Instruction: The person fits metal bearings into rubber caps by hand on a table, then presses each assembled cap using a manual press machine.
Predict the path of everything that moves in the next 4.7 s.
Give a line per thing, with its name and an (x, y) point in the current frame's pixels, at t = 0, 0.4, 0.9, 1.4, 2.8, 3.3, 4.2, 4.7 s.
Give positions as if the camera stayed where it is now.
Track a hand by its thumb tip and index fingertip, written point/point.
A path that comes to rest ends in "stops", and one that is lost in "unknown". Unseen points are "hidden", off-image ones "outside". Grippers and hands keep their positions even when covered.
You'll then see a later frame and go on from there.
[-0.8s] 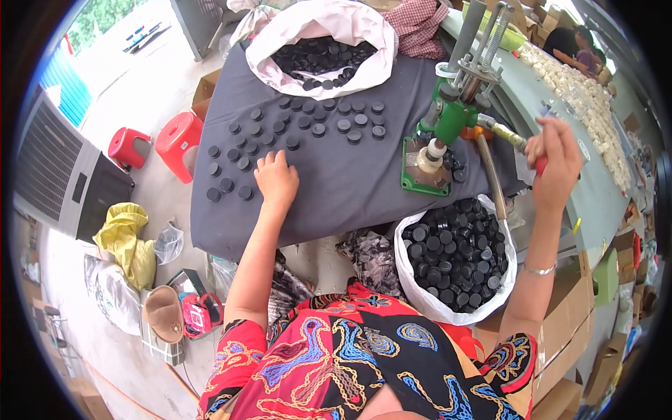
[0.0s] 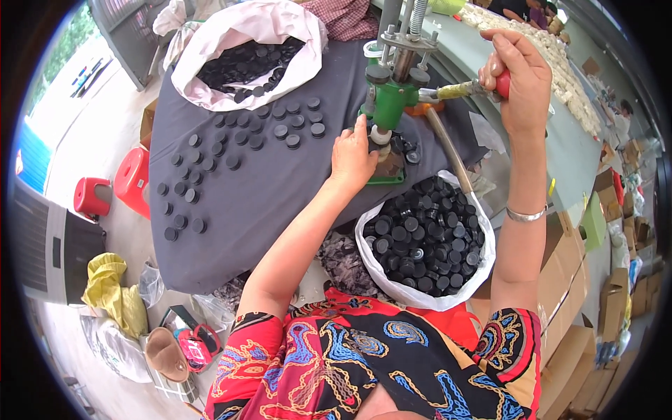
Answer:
press lever with red knob: (462, 89) (463, 97) (447, 140) (460, 98) (448, 141) (459, 98) (461, 89) (458, 89)
black rubber cap: (293, 141) (293, 141) (293, 141) (300, 155) hidden hidden hidden hidden
black rubber cap: (317, 129) (317, 129) (317, 129) (317, 129) (317, 129) (325, 143) (332, 138) (365, 147)
left hand: (372, 153)/(360, 115) (383, 150)/(358, 114) (342, 142)/(337, 117) (301, 160)/(299, 146) (343, 144)/(341, 121) (325, 151)/(325, 137) (335, 147)/(328, 128) (367, 158)/(358, 124)
right hand: (497, 37)/(483, 34) (501, 55)/(486, 52) (460, 184)/(457, 180) (497, 56)/(484, 54) (458, 187)/(456, 185) (490, 60)/(480, 62) (493, 38)/(480, 37) (490, 37)/(478, 36)

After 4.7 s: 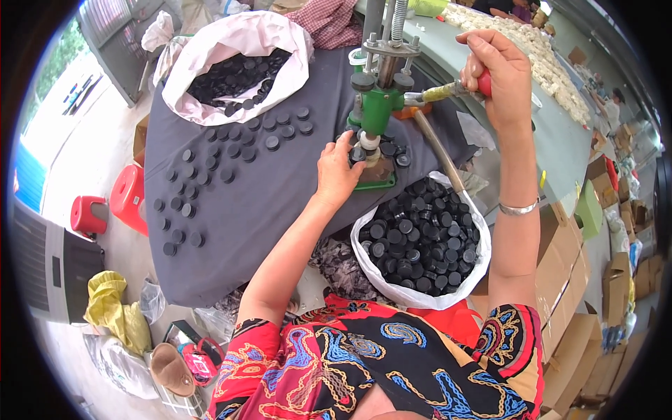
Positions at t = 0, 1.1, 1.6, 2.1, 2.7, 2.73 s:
press lever with red knob: (443, 92) (440, 135) (446, 96) (447, 91) (440, 121) (437, 127)
black rubber cap: (306, 127) hidden hidden (354, 158) (358, 153) (357, 153)
left hand: (359, 164)/(349, 132) (315, 138)/(315, 121) (316, 162)/(317, 150) (355, 169)/(348, 137) (364, 158)/(346, 125) (364, 158)/(347, 126)
right hand: (473, 38)/(460, 39) (461, 151)/(459, 151) (476, 51)/(465, 56) (473, 38)/(462, 43) (472, 107)/(462, 108) (466, 131)/(459, 130)

